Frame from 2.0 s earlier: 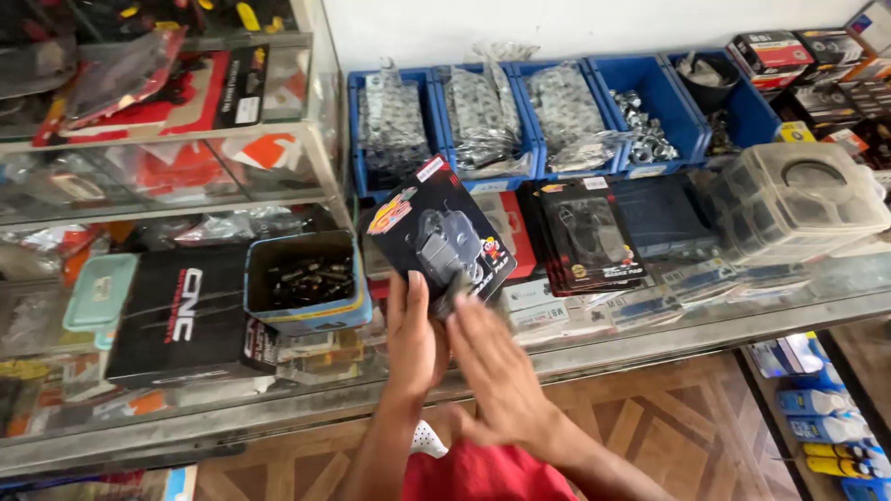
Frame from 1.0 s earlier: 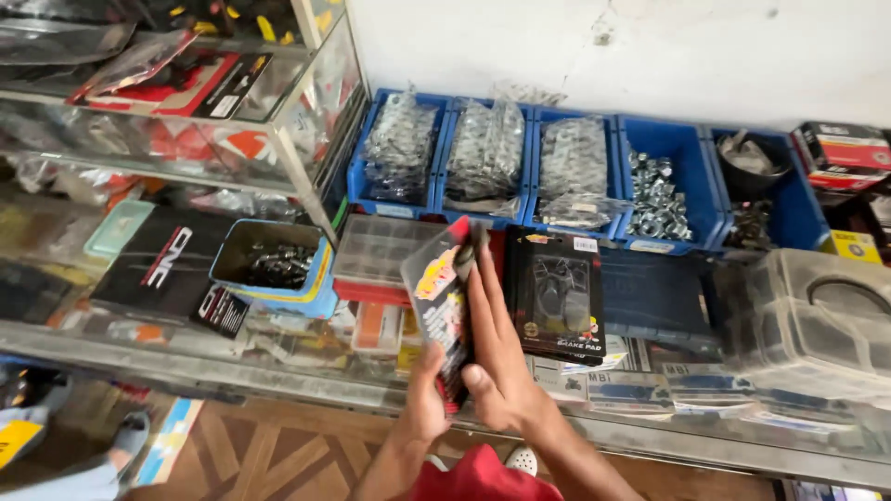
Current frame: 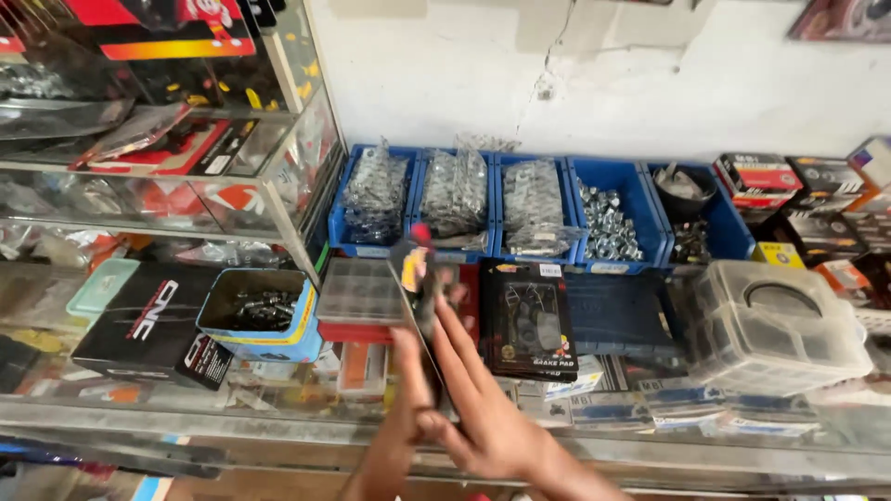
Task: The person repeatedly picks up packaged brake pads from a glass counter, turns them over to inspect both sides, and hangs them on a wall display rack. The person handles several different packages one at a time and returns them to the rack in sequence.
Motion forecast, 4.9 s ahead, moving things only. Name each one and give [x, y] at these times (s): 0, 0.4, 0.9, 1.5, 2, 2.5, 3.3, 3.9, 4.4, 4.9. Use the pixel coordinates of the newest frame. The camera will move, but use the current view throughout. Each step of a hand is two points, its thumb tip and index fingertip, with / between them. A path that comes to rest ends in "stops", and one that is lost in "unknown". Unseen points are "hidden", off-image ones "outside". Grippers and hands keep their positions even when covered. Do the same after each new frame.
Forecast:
black brake pad package: [416, 306] [492, 265] outside outside outside outside hidden hidden hidden hidden
black brake pad package: [533, 317] [533, 317] [533, 317] [533, 317] [533, 317] [533, 317] [532, 308] [493, 321] [466, 319] [482, 301]
dark wiping cloth: [443, 299] [560, 341] [610, 123] [606, 27] outside [554, 5] [566, 231] [574, 383] [475, 295] [477, 328]
left hand: [391, 331]/[435, 280] [450, 299]/[398, 227] [441, 27]/outside outside outside outside [504, 323]/[488, 309] [452, 315]/[468, 296] [439, 318]/[456, 307] [444, 307]/[469, 300]
right hand: [424, 414]/[429, 324] [524, 336]/[519, 305] [583, 104]/outside outside outside outside [530, 356]/[557, 309] [576, 321]/[570, 348] [480, 344]/[474, 304] [491, 356]/[487, 336]

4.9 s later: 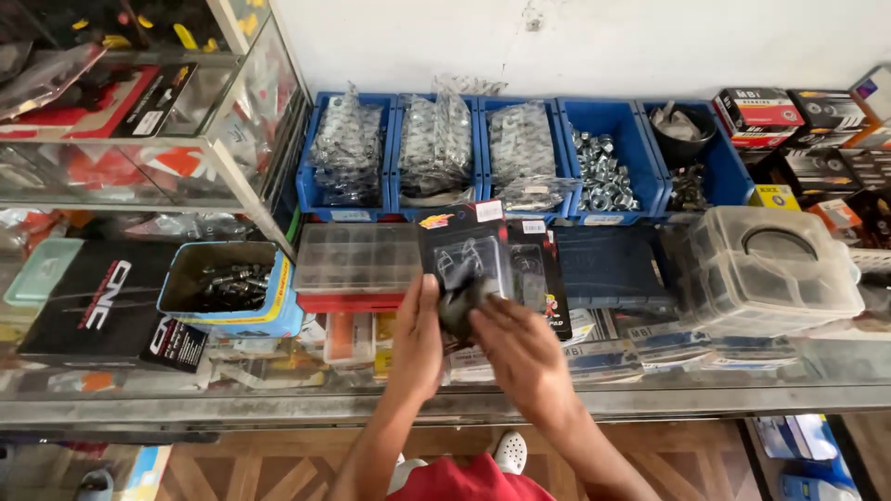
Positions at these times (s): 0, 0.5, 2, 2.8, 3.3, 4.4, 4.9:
black brake pad package: [468, 267] [483, 279] [425, 253] [434, 261] [432, 252] [372, 278] [378, 260]
dark wiping cloth: [465, 306] [524, 247] [494, 285] [431, 282] [460, 287] [397, 335] [412, 342]
left hand: [427, 284]/[454, 273] [454, 297]/[466, 272] [380, 247]/[380, 225] [377, 260]/[397, 245] [379, 247]/[408, 226] [292, 270]/[370, 201] [352, 257]/[356, 200]
right hand: [481, 335]/[476, 314] [514, 277]/[525, 256] [485, 310]/[489, 301] [435, 316]/[420, 301] [461, 327]/[456, 312] [393, 454]/[380, 352] [409, 376]/[407, 318]

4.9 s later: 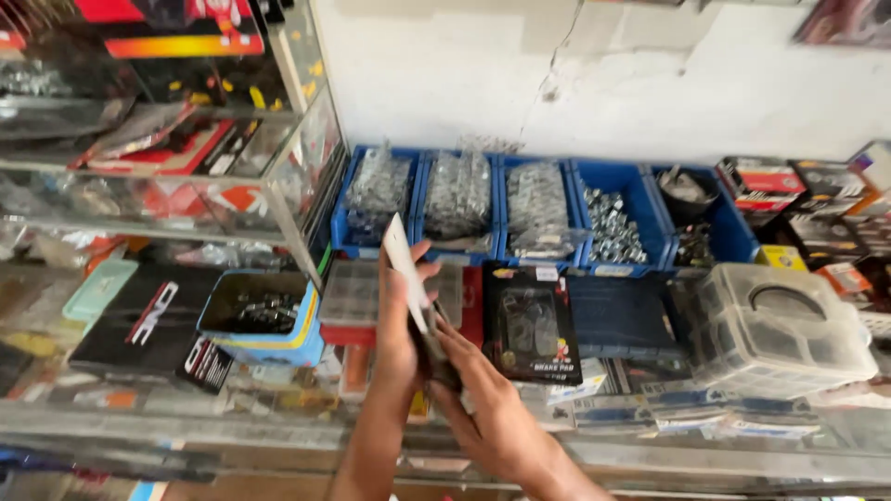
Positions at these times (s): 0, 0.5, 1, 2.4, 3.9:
black brake pad package: [412, 289] [491, 237] outside outside hidden
black brake pad package: [533, 321] [533, 321] [533, 321] [533, 321] [618, 304]
dark wiping cloth: [440, 359] [571, 265] outside hidden [634, 364]
left hand: [394, 280]/[398, 236] [469, 277]/[459, 223] outside outside [614, 369]/[594, 323]
right hand: [436, 391]/[437, 337] [554, 284]/[564, 251] outside outside [624, 361]/[619, 335]

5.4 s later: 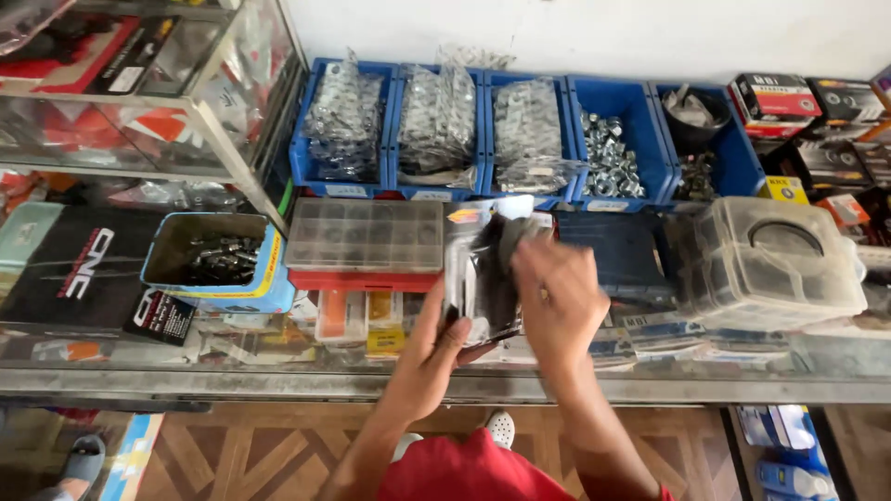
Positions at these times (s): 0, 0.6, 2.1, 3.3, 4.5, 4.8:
black brake pad package: [487, 271] [505, 278] [467, 237] [423, 261] [333, 226] [440, 155]
dark wiping cloth: [515, 248] [484, 228] [472, 214] [429, 220] [395, 320] [519, 244]
left hand: [465, 327]/[456, 273] [473, 329]/[467, 277] [443, 275]/[440, 230] [414, 303]/[442, 292] [362, 254]/[341, 191] [419, 197]/[383, 82]
right hand: [518, 262]/[520, 248] [465, 265]/[464, 251] [466, 259]/[454, 256] [439, 351]/[420, 228] [421, 338]/[400, 292] [486, 238]/[532, 144]

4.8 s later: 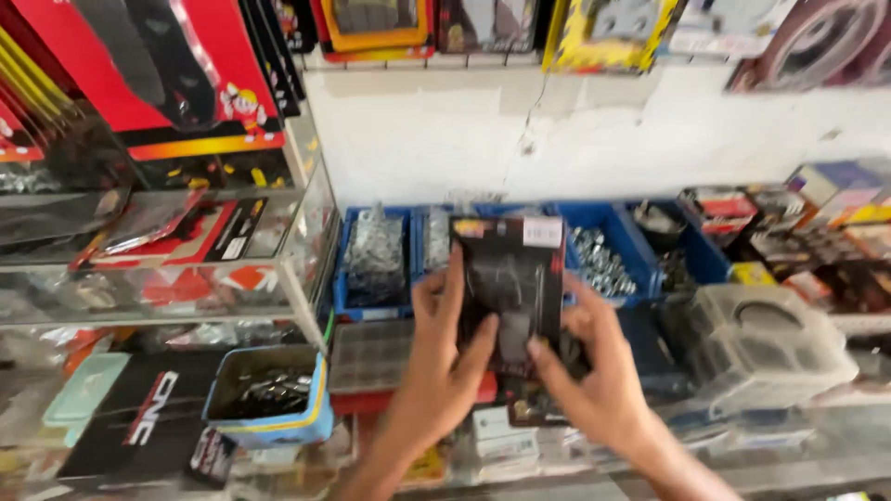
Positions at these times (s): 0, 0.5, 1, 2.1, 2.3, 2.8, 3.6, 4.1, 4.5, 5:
black brake pad package: [507, 295] [614, 16] outside hidden hidden hidden hidden hidden hidden hidden
black brake pad package: [536, 404] [536, 404] [536, 404] [536, 404] [536, 404] [553, 377] [524, 368] [499, 370] [492, 369] [490, 372]
dark wiping cloth: [571, 355] [706, 51] [711, 16] [590, 212] [603, 325] [591, 388] [567, 373] [499, 340] [550, 369] [478, 346]
left hand: [492, 326]/[460, 251] [584, 19]/outside outside [512, 171]/[496, 138] [475, 299]/[447, 298] [537, 409]/[520, 385] [515, 398]/[504, 368] [489, 387]/[493, 360] [482, 387]/[481, 356] [483, 392]/[488, 367]
right hand: [541, 354]/[565, 278] [653, 40]/outside [671, 13]/outside [560, 219]/[565, 194] [578, 327]/[589, 311] [547, 392]/[596, 375] [552, 380]/[556, 368] [507, 376]/[500, 328] [584, 407]/[566, 385] [493, 391]/[473, 353]

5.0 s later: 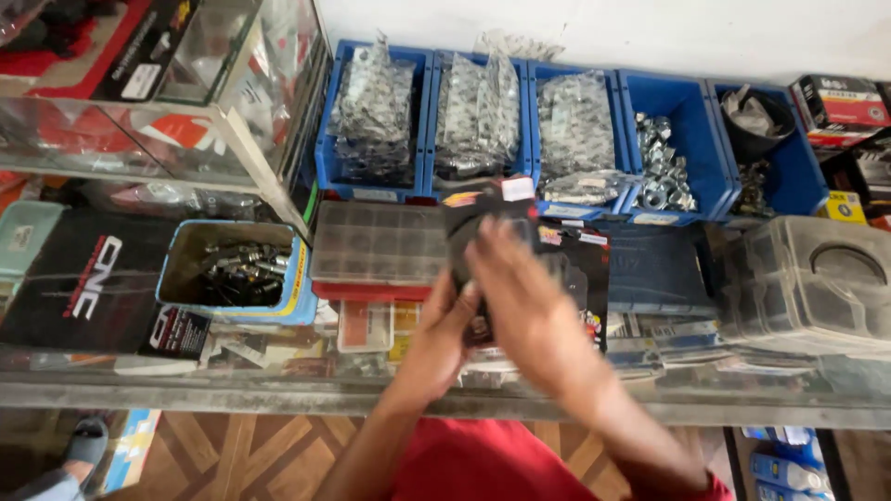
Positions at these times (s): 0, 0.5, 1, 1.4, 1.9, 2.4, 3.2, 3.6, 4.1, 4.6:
black brake pad package: [487, 259] [452, 240] [499, 282] [526, 279] [564, 277] [484, 282] [446, 398] [436, 402] [442, 386] [489, 359]
dark wiping cloth: [480, 239] [471, 284] [529, 219] [538, 222] [565, 230] [540, 376] [500, 395] [517, 372] [457, 436] [559, 357]
left hand: [477, 290]/[487, 260] [435, 261]/[427, 222] [482, 319]/[496, 292] [512, 323]/[517, 269] [556, 328]/[543, 256] [465, 325]/[444, 278] [418, 438]/[418, 383] [403, 435]/[387, 362] [425, 420]/[462, 394] [470, 378]/[509, 357]
right hand: [490, 298]/[471, 249] [500, 299]/[469, 273] [536, 237]/[541, 213] [551, 239]/[557, 217] [566, 244]/[575, 235] [539, 403]/[544, 393] [494, 383]/[500, 376] [533, 365]/[512, 354] outside/[468, 391] [560, 472]/[561, 346]

